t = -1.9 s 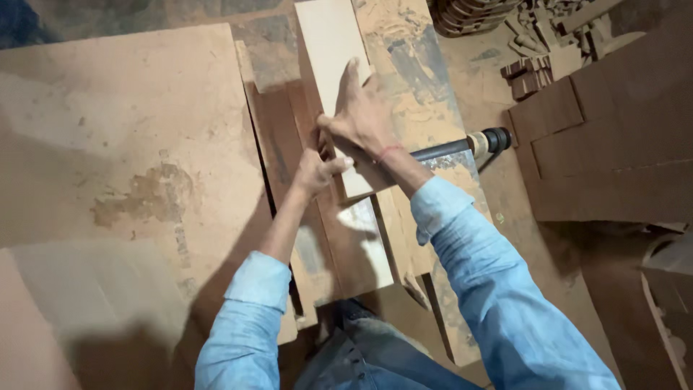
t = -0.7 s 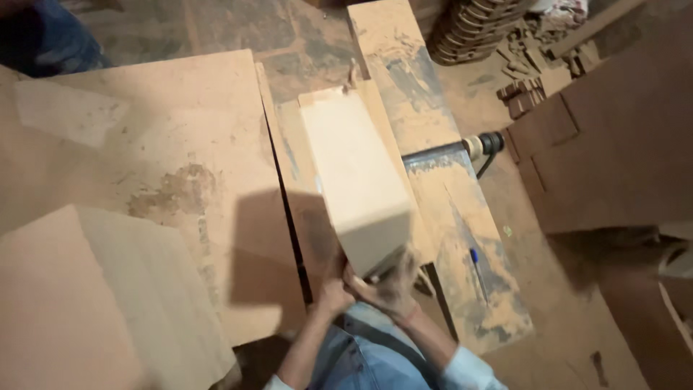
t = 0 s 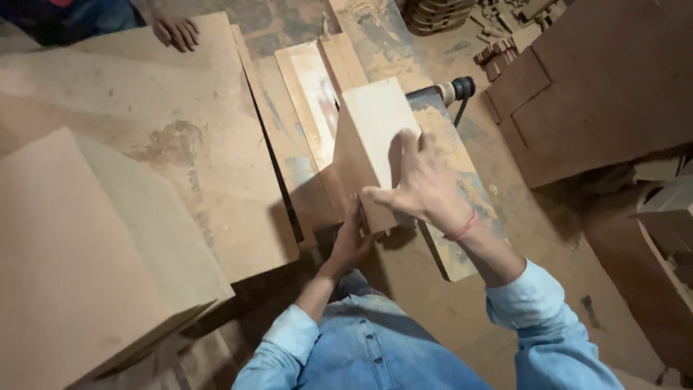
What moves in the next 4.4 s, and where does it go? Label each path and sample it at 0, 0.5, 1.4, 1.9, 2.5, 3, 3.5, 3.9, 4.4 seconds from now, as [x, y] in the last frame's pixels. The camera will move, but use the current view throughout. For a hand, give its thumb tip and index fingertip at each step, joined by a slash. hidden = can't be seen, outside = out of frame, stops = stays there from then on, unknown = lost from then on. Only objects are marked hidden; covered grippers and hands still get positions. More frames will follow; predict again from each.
wooden MDF box: [374, 152] [374, 150] [331, 182] [290, 267] [291, 274] stops
left hand: [377, 232]/[353, 195] [369, 232]/[351, 191] [336, 253]/[326, 219] [228, 329]/[244, 307] [234, 336]/[249, 316] [238, 345]/[250, 324] [239, 339]/[252, 319] stops
right hand: [369, 195]/[407, 134] [373, 184]/[404, 115] [324, 242]/[347, 173] [298, 248]/[307, 207] [322, 243]/[340, 205] [282, 219]/[299, 180] [275, 238]/[287, 198] [332, 258]/[351, 220] [341, 262]/[361, 226]

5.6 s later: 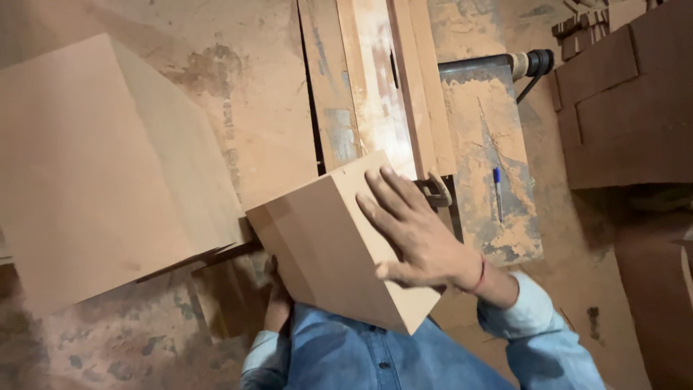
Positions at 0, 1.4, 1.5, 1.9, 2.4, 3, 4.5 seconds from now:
wooden MDF box: [341, 244] [365, 227] [367, 227] [370, 165] [460, 127] [454, 100] outside
left hand: [267, 254]/[278, 239] [274, 250]/[289, 229] [268, 250]/[284, 226] [343, 224]/[345, 182] [470, 191]/[430, 131] [431, 195]/[406, 143] [413, 79]/[393, 30]
right hand: [373, 275]/[364, 191] [451, 286]/[469, 241] [459, 257]/[451, 233] [437, 202]/[415, 192] [517, 182]/[520, 164] [445, 148]/[503, 78] outside

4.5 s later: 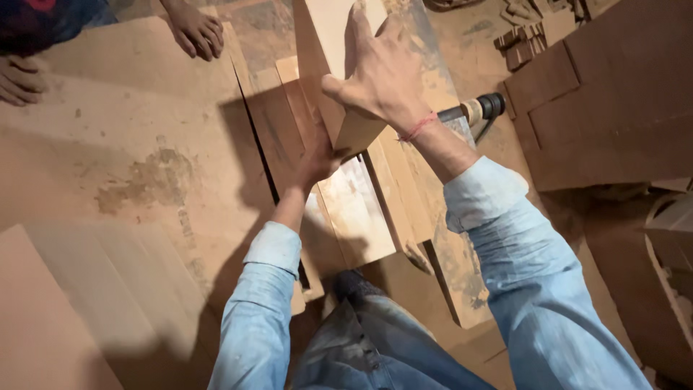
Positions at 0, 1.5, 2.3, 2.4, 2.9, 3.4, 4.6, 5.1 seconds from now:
wooden MDF box: [341, 65] [380, 220] [333, 84] [329, 60] [307, 2] [357, 140] [389, 194] [376, 162]
left hand: [349, 148]/[314, 107] [387, 275]/[365, 224] [338, 135]/[331, 108] [330, 115]/[325, 90] [297, 34]/[298, 26] [376, 237]/[331, 186] [380, 271]/[354, 231] [374, 242]/[349, 204]
right hand: [332, 83]/[363, 2] [405, 333]/[462, 287] [333, 163]/[372, 98] [323, 143]/[365, 76] [289, 59]/outside [358, 253]/[409, 213] [395, 279]/[440, 198] [377, 229]/[424, 150]

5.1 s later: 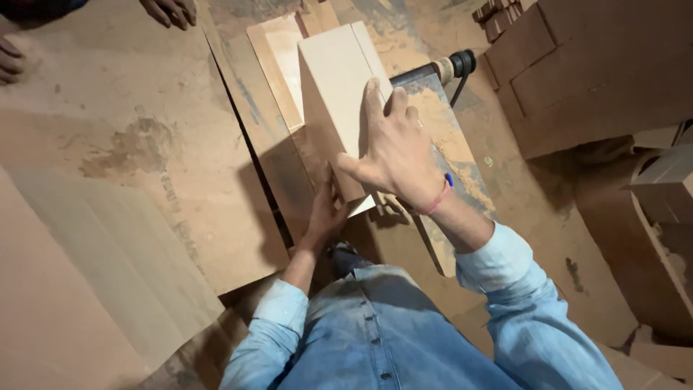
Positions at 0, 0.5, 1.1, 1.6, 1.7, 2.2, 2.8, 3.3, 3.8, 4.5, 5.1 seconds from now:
wooden MDF box: [344, 108] [319, 48] [300, 6] outside outside [330, 75] [298, 318] [296, 309] [315, 300] [338, 243] [323, 273]
shallow MDF box lid: hidden hidden hidden hidden hidden [359, 33] [297, 254] [285, 267] [291, 272] [317, 307] [299, 349]
left hand: [352, 199]/[326, 161] [339, 154]/[310, 116] [316, 112]/[287, 72] [307, 101]/[280, 63] [309, 98]/[279, 57] [354, 168]/[321, 130] [251, 315]/[262, 293] [234, 345]/[241, 312] [245, 345]/[249, 317] [267, 369]/[263, 346] [267, 356]/[266, 336]
right hand: [342, 160]/[381, 81] [321, 89]/[356, 8] [288, 18]/outside [276, 4]/outside [277, 4]/outside [333, 128]/[363, 44] [287, 359]/[261, 337] [331, 323]/[331, 319] [370, 237]/[375, 216] [394, 308]/[387, 291] [389, 378]/[379, 375]

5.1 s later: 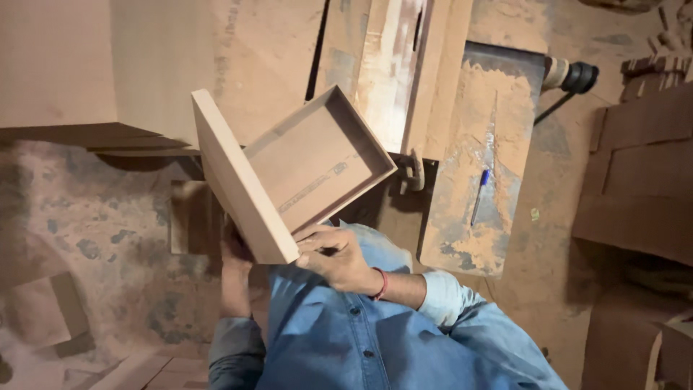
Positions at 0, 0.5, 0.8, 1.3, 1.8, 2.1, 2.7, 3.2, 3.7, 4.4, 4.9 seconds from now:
wooden MDF box: [309, 163] [292, 181] [282, 188] [286, 181] [275, 157] [275, 157] [275, 157] [275, 157] [275, 157] [308, 136] [318, 130]
shallow MDF box lid: [240, 179] [189, 200] [181, 208] [155, 198] [218, 218] [255, 239] [276, 223] [254, 195] [234, 222] [247, 208] [261, 197]
left hand: [229, 216]/[239, 203] [232, 213]/[249, 204] [232, 211]/[251, 201] [239, 215]/[252, 201] [163, 271]/[166, 246] [150, 267]/[146, 247] [156, 242]/[158, 226] [181, 243]/[167, 231] [159, 273]/[165, 262] [170, 256]/[183, 241] [190, 239]/[205, 229]
right hand: [298, 261]/[291, 253] [243, 280]/[241, 272] [236, 289]/[232, 280] [222, 279]/[219, 266] [285, 234]/[277, 214] [336, 154]/[322, 165] [351, 146]/[343, 151] [348, 189]/[346, 177] [339, 211]/[340, 214] [395, 162]/[392, 162] [381, 164]/[377, 177]

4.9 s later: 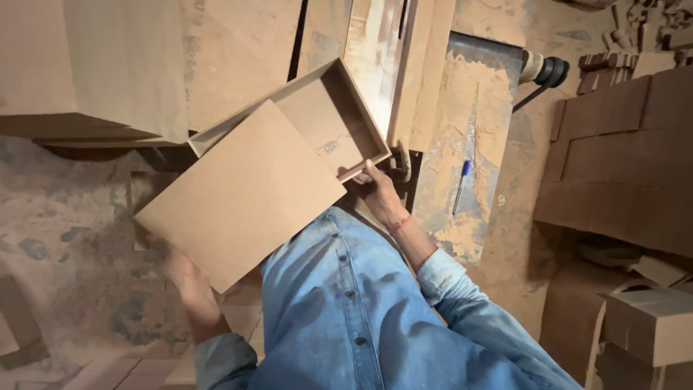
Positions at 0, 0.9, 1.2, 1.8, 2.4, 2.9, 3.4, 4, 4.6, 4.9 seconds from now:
wooden MDF box: [309, 128] [284, 123] [274, 128] [273, 134] [286, 138] [281, 157] [278, 152] [280, 154] [284, 145] [291, 153]
shallow MDF box lid: [240, 195] [99, 218] [135, 193] [175, 191] [216, 170] [277, 145] [272, 141] [282, 143] [345, 178] [344, 176]
left hand: [162, 244]/[178, 231] [213, 230]/[222, 233] [235, 219]/[239, 232] [253, 226]/[262, 228] [220, 228]/[237, 218] [181, 170]/[177, 158] [198, 164]/[183, 149] [215, 168]/[204, 156] [233, 270]/[183, 215] [218, 265]/[216, 226]
right hand: [368, 162]/[363, 175] [333, 102]/[345, 111] [323, 95]/[357, 113] [332, 95]/[342, 95] [337, 128]/[339, 126] [367, 147]/[339, 149] [366, 150]/[336, 150] [331, 164]/[337, 147] [396, 161]/[382, 147] [402, 159]/[384, 144]

